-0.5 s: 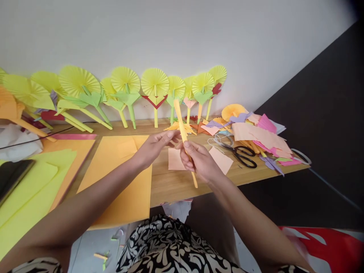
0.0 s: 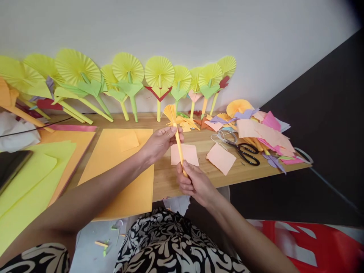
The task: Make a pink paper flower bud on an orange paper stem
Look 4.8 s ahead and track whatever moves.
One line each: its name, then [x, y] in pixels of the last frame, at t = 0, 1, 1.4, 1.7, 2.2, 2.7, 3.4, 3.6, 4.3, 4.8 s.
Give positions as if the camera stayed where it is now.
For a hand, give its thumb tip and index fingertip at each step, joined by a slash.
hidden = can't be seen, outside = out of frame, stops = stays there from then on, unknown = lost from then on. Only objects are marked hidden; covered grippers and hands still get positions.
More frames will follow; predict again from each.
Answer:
orange paper stem with pleated tip: [179, 143] [183, 157] [171, 140] [169, 139] [156, 144] [172, 154] [196, 161] [195, 171] [184, 164] [191, 162]
pink paper rectangle: [186, 155] [186, 155] [186, 155] [186, 155] [182, 155] [184, 170] stops
left hand: [179, 126]/[182, 133] [183, 134]/[184, 140] [168, 114]/[169, 121] [167, 112]/[169, 120] [163, 129]/[168, 133] [176, 158]/[181, 148] [182, 163]/[183, 160] [183, 174]/[185, 172] [200, 138]/[194, 147] [184, 153]/[180, 150]
right hand: [182, 158]/[179, 171] [180, 144]/[176, 151] [183, 172]/[175, 179] [210, 159]/[204, 157] [191, 149]/[190, 148] [204, 147]/[198, 145] [213, 166]/[207, 161] [220, 172]/[210, 172] [217, 145]/[208, 133] [193, 165]/[184, 160]

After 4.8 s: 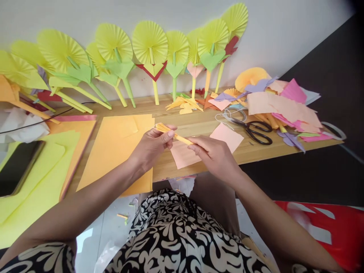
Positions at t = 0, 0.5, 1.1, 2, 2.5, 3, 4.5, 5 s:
orange paper stem with pleated tip: [188, 142] [194, 149] [190, 163] [190, 165] [193, 165] [189, 167] [187, 164] [188, 161]
left hand: [178, 132]/[175, 130] [152, 143]/[147, 149] [178, 169]/[179, 165] [165, 164]/[168, 163] [169, 167]/[170, 164] [167, 168]/[168, 169] [167, 169]/[169, 169] [169, 169]/[172, 163]
right hand: [191, 145]/[182, 141] [190, 150]/[185, 149] [190, 162]/[188, 163] [196, 163]/[192, 156] [205, 159]/[198, 157] [201, 162]/[194, 163] [238, 121]/[232, 121] [246, 120]/[245, 123]

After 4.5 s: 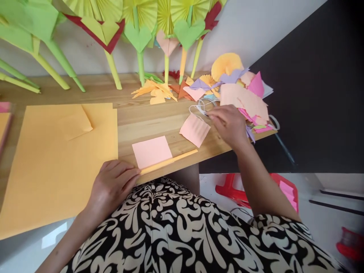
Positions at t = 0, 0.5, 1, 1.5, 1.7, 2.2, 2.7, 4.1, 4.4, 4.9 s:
white tape roll: [208, 108] [209, 107] [244, 71] [247, 79] [253, 79] [266, 83] [320, 92] [276, 124] [294, 120] [283, 118]
white string: [198, 108] [198, 108] [214, 98] [218, 95] [222, 97] [224, 99] [202, 96] [221, 117] [206, 101] [218, 115]
left hand: [136, 174]/[139, 173] [138, 174]/[141, 168] [128, 176]/[133, 167] [140, 160]/[152, 150] [210, 116]/[218, 74] [240, 104]/[235, 113] [244, 56]/[236, 72] [232, 95]/[225, 100] [210, 88]/[203, 94] [230, 113]/[241, 105]
right hand: [210, 117]/[204, 116] [217, 113]/[215, 115] [248, 59]/[245, 56] [260, 48]/[253, 42] [275, 41]/[263, 33] [303, 36]/[283, 39] [361, 61]/[352, 62] [284, 106]/[279, 99] [314, 97]/[306, 92] [310, 92]/[297, 89]

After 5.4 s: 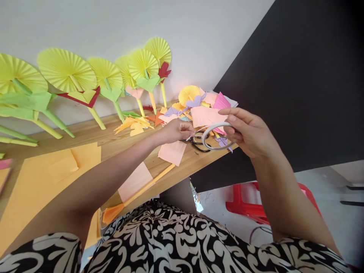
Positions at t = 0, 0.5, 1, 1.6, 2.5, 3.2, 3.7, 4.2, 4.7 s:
white tape roll: [218, 136] [236, 154] [212, 154] [154, 159] [130, 181] [127, 215] [148, 166] [140, 166] [138, 167]
white string: [192, 135] [170, 125] stops
left hand: [193, 135]/[191, 137] [171, 112]/[169, 116] unknown
right hand: [227, 117]/[220, 115] [245, 140]/[239, 136] [220, 144]/[213, 140] [161, 153]/[158, 150] [134, 174]/[133, 169] [121, 207]/[125, 196] [140, 168]/[140, 164] [137, 168]/[135, 166] [135, 169]/[135, 166]

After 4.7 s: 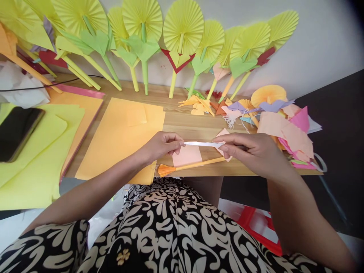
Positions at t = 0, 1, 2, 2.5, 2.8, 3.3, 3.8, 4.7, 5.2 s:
white tape roll: [219, 145] [210, 138] [210, 129] [211, 132] [213, 132] [212, 132] [211, 131] [200, 142] [200, 142]
black scissors: [254, 146] [254, 146] [254, 146] [253, 146] [262, 149] [246, 170] [208, 165] [217, 164] [226, 181]
left hand: [184, 144]/[181, 149] [169, 142]/[168, 147] [175, 146]/[175, 152] [180, 145]/[176, 149] [185, 146]/[179, 149] [187, 142]/[181, 145] [184, 145]/[182, 147] [136, 188]/[127, 200] [120, 184]/[121, 186]
right hand: [220, 146]/[212, 143] [209, 137]/[212, 139] [209, 136]/[203, 128] [261, 153]/[255, 139] [264, 157]/[257, 139] [244, 161]/[223, 163] [201, 158]/[198, 174] [220, 151]/[192, 159] [222, 180]/[200, 173]

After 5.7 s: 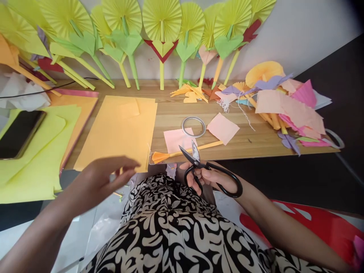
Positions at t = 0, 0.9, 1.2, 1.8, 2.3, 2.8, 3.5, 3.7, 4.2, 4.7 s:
white tape roll: [193, 127] [196, 119] [196, 111] [194, 106] [196, 111] [197, 115] [205, 113] [210, 111] [206, 110] [204, 113]
black scissors: [207, 172] [255, 141] [252, 133] [250, 124] [250, 124] [250, 124] [250, 124] [250, 124] hidden hidden
right hand: [203, 172]/[182, 168] [240, 147]/[237, 136] [245, 128]/[251, 119] [199, 113]/[195, 117] [206, 117]/[200, 121] [206, 113]/[204, 123] [202, 108]/[201, 111] [201, 113]/[207, 118] [200, 118]/[205, 126] [202, 128]/[205, 132]

